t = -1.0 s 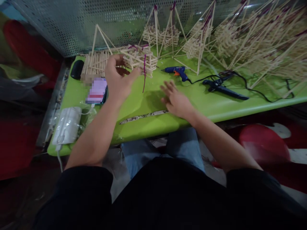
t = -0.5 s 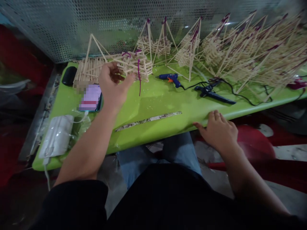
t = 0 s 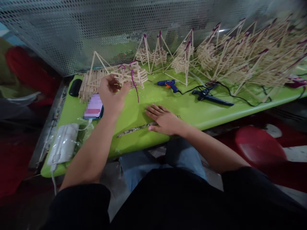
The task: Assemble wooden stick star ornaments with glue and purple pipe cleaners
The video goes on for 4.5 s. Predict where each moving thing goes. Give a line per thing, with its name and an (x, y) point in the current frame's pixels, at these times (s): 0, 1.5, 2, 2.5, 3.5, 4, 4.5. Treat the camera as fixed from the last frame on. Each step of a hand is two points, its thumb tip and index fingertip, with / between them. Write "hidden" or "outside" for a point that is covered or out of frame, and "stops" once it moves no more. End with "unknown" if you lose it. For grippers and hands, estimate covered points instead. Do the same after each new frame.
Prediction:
wooden stick star with purple pipe cleaners: (130, 75) (140, 82) (145, 88) (146, 87) (144, 85) (150, 90) (152, 93)
left hand: (130, 82)/(116, 79) (139, 92)/(126, 85) (143, 97)/(132, 88) (144, 99)/(134, 87) (145, 97)/(132, 87) (148, 102)/(137, 88) (150, 107)/(140, 91)
right hand: (148, 127)/(145, 111) (165, 169)/(173, 164) (157, 69)/(162, 80) (159, 78)/(157, 98) (159, 71)/(167, 85) unknown

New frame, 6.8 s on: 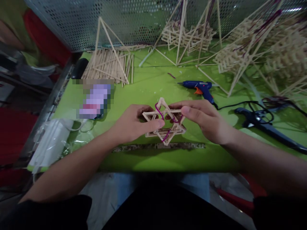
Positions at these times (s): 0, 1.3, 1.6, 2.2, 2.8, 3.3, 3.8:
wooden stick star with purple pipe cleaners: (164, 121) (165, 123) (165, 124) (164, 120) (158, 108) (159, 111) (154, 101)
left hand: (166, 125)/(160, 123) (167, 129)/(156, 124) (167, 131)/(156, 126) (167, 122)/(159, 121) (155, 105)/(147, 115) (159, 111)/(151, 118) (156, 104)/(148, 108)
right hand: (171, 111)/(165, 115) (165, 124)/(163, 117) (164, 126)/(161, 117) (169, 118)/(166, 105) (173, 114)/(173, 96) (174, 111)/(177, 93) (179, 95)/(187, 105)

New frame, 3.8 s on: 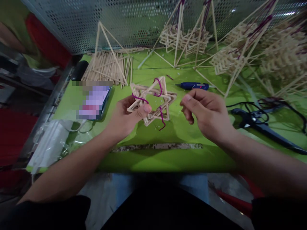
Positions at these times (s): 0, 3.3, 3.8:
left hand: (154, 105)/(146, 108) (137, 87)/(151, 96) (142, 89)/(154, 98)
right hand: (176, 96)/(184, 105) (161, 125)/(173, 119) (161, 125)/(168, 122)

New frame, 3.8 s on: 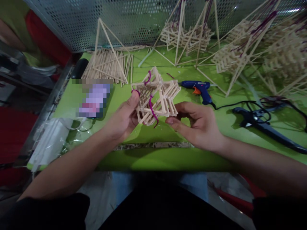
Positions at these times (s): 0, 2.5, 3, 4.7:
wooden stick star with purple pipe cleaners: (154, 96) (169, 95) (165, 99) (169, 95)
left hand: (142, 88)/(155, 97) (164, 117)/(157, 108) (165, 116)/(155, 116) (170, 133)/(163, 123)

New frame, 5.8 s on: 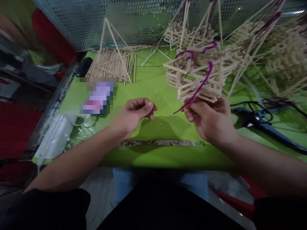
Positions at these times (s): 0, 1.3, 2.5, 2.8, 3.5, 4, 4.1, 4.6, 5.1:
wooden stick star with purple pipe cleaners: (198, 72) (161, 92) (160, 92) (160, 93) (159, 92) (158, 92) (158, 92) (158, 91) (160, 94)
left hand: (160, 103)/(155, 110) (152, 95)/(152, 102) (163, 113)/(153, 100) (164, 110)/(152, 101) (162, 104)/(151, 103) (160, 101)/(150, 103) (160, 101)/(150, 104) (157, 99)/(149, 102) (162, 104)/(152, 103)
right hand: (180, 98)/(188, 102) (167, 113)/(173, 108) (169, 136)/(161, 110) (167, 134)/(161, 112) (167, 131)/(161, 111) (165, 133)/(161, 112) (165, 133)/(160, 112) (171, 127)/(167, 129) (171, 131)/(180, 134)

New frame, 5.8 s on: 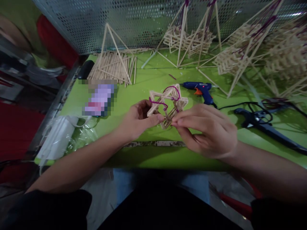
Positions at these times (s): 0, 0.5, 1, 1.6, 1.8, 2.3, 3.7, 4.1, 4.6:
wooden stick star with purple pipe cleaners: (167, 105) (168, 105) (164, 103) (160, 108) (167, 105) (172, 101) (166, 103) (164, 101) (164, 101)
left hand: (171, 120)/(157, 110) (170, 122)/(156, 111) (166, 112)/(153, 107) (167, 111)/(153, 110) (163, 117)/(152, 113) (158, 109)/(153, 110) (165, 113)/(156, 102) (164, 110)/(154, 100) (163, 111)/(153, 99)
right hand: (178, 123)/(174, 129) (176, 119)/(170, 119) (178, 123)/(167, 123) (168, 128)/(159, 119) (165, 129)/(161, 124) (165, 116)/(173, 85) (196, 88)/(177, 88) (187, 114)/(174, 89) (180, 118)/(171, 93)

